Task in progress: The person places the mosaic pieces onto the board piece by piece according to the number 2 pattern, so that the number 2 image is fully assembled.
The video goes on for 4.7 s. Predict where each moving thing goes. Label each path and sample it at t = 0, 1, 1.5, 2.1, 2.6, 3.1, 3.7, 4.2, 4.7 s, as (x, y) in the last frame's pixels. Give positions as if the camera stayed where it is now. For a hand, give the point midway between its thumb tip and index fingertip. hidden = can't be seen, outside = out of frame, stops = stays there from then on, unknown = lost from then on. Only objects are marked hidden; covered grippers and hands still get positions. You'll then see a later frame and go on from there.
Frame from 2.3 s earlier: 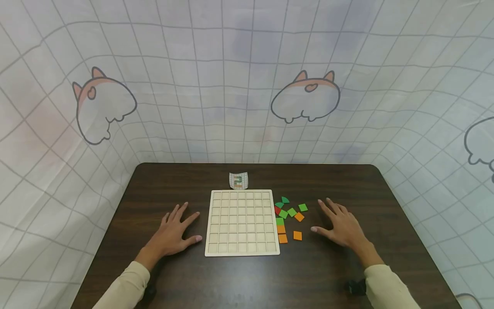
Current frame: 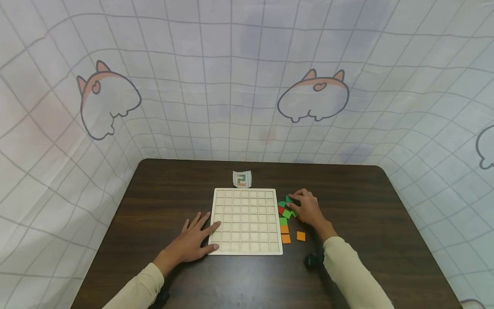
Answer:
dark green quarter-circle tile: (289, 200) (287, 201) (288, 200) (288, 200) (280, 197) (271, 197) (260, 199) (256, 200) (254, 201)
right hand: (286, 198) (283, 198) (283, 198) (284, 197) (277, 195) (269, 197) (258, 198) (253, 198) (252, 199)

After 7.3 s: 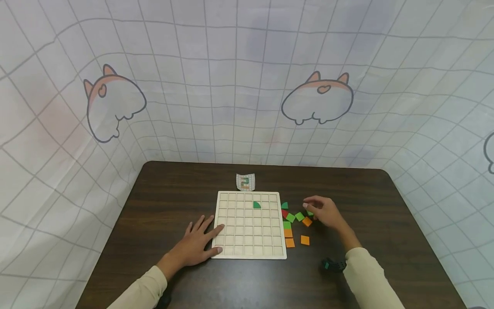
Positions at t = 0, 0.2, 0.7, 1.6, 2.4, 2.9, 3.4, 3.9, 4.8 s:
light green square tile: (310, 213) (310, 213) (310, 213) (311, 211) (311, 210) (311, 211) (306, 209) (293, 209) (273, 208)
right hand: (301, 202) (307, 204) (308, 207) (306, 209) (306, 208) (306, 209) (300, 207) (290, 207) (271, 207)

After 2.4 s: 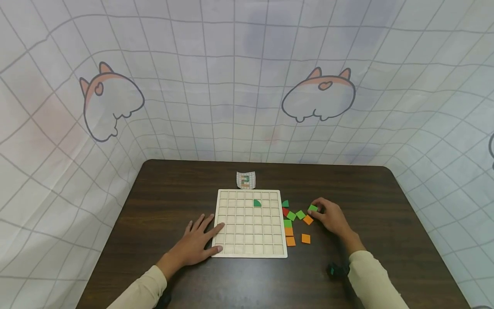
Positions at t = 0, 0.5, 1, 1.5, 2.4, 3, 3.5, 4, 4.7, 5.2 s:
light green square tile: (313, 209) (312, 209) (307, 207) (294, 208) (274, 207) (265, 206) (258, 203) (253, 202) stops
right hand: (307, 206) (307, 207) (301, 205) (290, 205) (272, 206) (263, 204) (257, 202) (252, 200) stops

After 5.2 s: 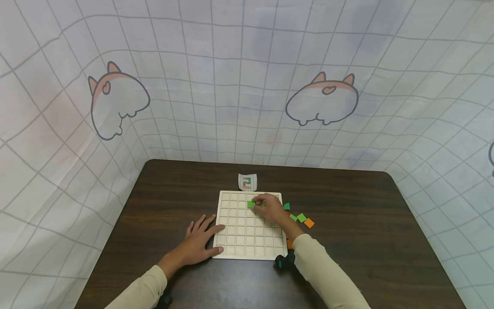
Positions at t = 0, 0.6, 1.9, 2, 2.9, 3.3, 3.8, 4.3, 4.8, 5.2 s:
right hand: (251, 202) (249, 202) (261, 202) (267, 203) (306, 218) (306, 220) stops

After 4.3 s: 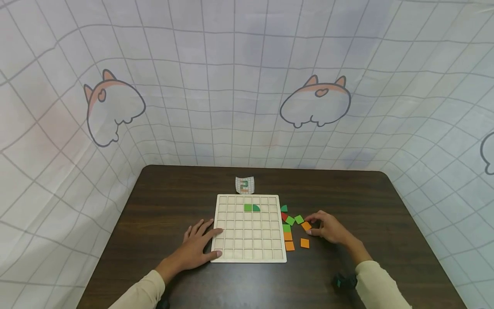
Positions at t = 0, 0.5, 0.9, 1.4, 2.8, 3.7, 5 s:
orange square tile: (306, 226) (306, 227) (305, 226) (308, 223) (278, 213) (258, 209) (242, 207)
right hand: (303, 223) (303, 224) (302, 224) (306, 221) (277, 212) (256, 207) (241, 204)

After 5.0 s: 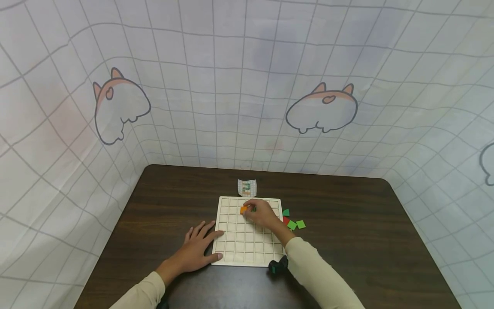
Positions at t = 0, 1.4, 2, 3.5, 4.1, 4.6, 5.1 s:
right hand: (243, 207) (239, 207) (240, 207) (263, 210) (288, 215) (296, 218) (296, 220)

